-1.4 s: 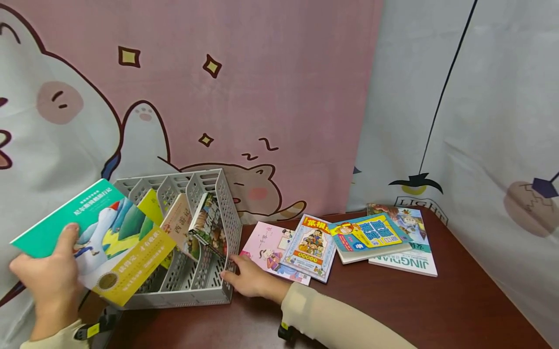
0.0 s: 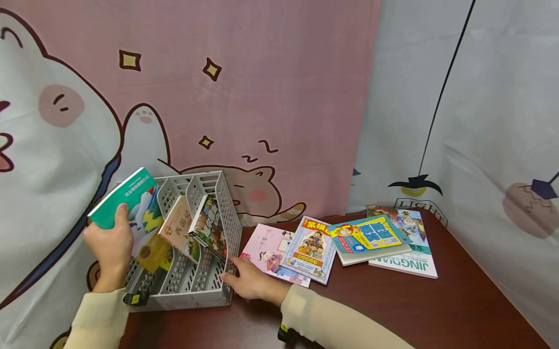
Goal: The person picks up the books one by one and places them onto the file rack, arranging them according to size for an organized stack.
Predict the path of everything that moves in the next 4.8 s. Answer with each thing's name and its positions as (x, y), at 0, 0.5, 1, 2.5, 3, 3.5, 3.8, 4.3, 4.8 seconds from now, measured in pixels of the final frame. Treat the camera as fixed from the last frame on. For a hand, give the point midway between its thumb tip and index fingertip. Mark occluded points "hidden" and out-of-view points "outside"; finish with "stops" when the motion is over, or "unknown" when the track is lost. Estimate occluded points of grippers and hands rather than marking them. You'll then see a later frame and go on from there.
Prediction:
teal book with yellow band: (134, 218) (148, 215) (154, 226) (147, 229) stops
white cartoon book with red and yellow title: (310, 249) (310, 249) (310, 249) (310, 249) (310, 249) (310, 250) (311, 250) (310, 248) (298, 234)
left hand: (122, 203) (145, 208) (157, 222) (259, 230) (290, 241) (296, 248) (295, 248) (303, 246) (291, 236)
right hand: (227, 268) (227, 268) (227, 268) (280, 244) (323, 245) (331, 261) (330, 264) (328, 264) (321, 252)

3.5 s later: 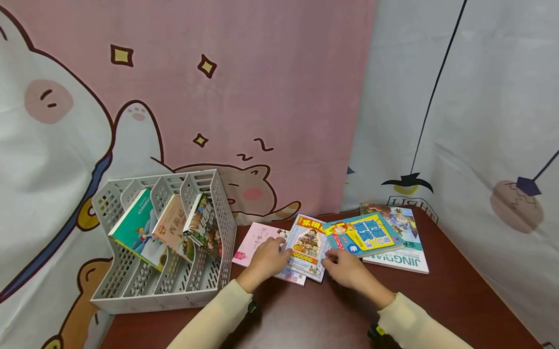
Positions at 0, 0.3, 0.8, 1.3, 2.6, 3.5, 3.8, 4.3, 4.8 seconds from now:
white cartoon book with red and yellow title: (307, 248) (307, 248) (306, 246) (295, 232) (285, 218) (275, 237) (274, 239) (266, 238) (242, 237)
left hand: (291, 246) (291, 246) (299, 244) (286, 234) (280, 230) (263, 204) (268, 209) (261, 210) (236, 212)
right hand: (327, 259) (325, 261) (323, 262) (316, 250) (306, 223) (295, 240) (293, 242) (287, 246) (274, 259)

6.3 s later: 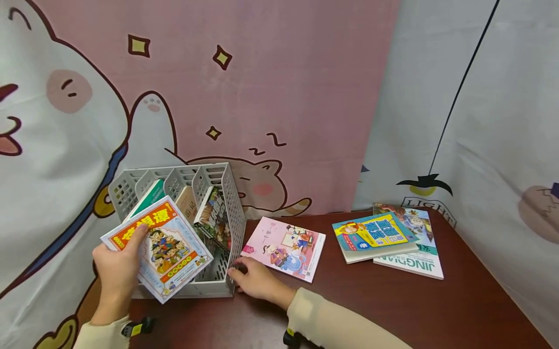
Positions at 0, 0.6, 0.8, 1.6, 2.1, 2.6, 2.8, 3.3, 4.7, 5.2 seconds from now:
white cartoon book with red and yellow title: (162, 248) (155, 233) (161, 223) (184, 202) (184, 213) (189, 218) (189, 218) hidden (184, 220) (184, 220)
left hand: (145, 226) (137, 214) (144, 205) (185, 208) (193, 214) (196, 205) (198, 203) (206, 200) (268, 229) (268, 233)
right hand: (231, 269) (231, 268) (231, 268) (230, 270) (230, 270) (230, 270) (230, 270) (235, 268) (321, 250) (321, 251)

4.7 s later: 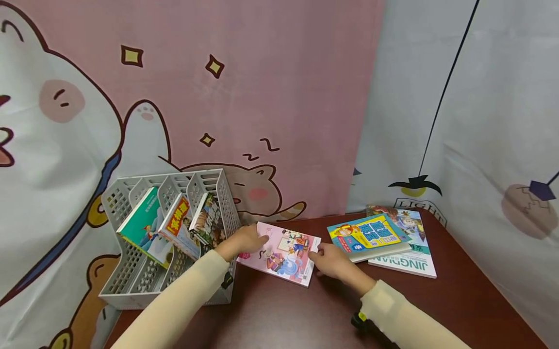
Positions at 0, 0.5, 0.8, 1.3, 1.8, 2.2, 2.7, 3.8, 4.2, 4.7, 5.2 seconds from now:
pink storybook: (280, 253) (280, 253) (280, 253) (284, 246) (289, 241) (293, 228) (298, 231) (297, 261) (295, 245) (282, 231) (278, 231)
left hand: (264, 233) (264, 237) (264, 239) (262, 224) (267, 215) (260, 211) (264, 221) (275, 229) (260, 212) (269, 203) (273, 205)
right hand: (317, 252) (317, 254) (318, 251) (319, 251) (318, 249) (325, 225) (328, 216) (314, 241) (314, 233) (305, 229) (302, 232)

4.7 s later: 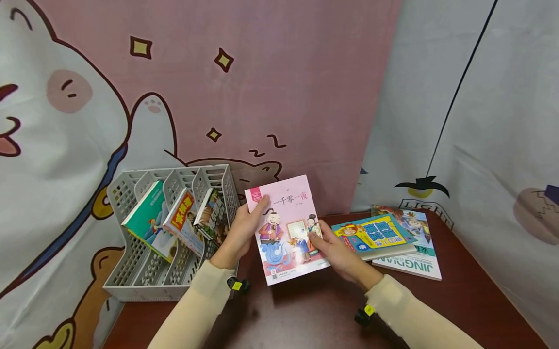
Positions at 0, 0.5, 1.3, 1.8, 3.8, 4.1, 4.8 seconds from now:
pink storybook: (287, 229) (283, 229) (254, 226) (227, 225) (93, 248) (87, 250) (91, 241)
left hand: (274, 200) (279, 202) (253, 201) (223, 201) (70, 228) (60, 230) (73, 222)
right hand: (310, 227) (307, 230) (282, 258) (254, 273) (228, 273) stops

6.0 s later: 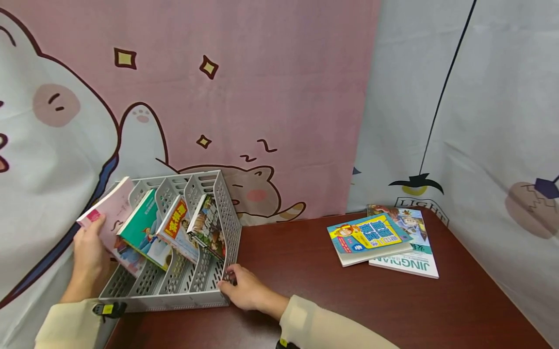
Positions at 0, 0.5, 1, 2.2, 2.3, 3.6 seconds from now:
left hand: (107, 210) (122, 217) unknown
right hand: (223, 279) (223, 279) (223, 279) (266, 269) (275, 264) (400, 230)

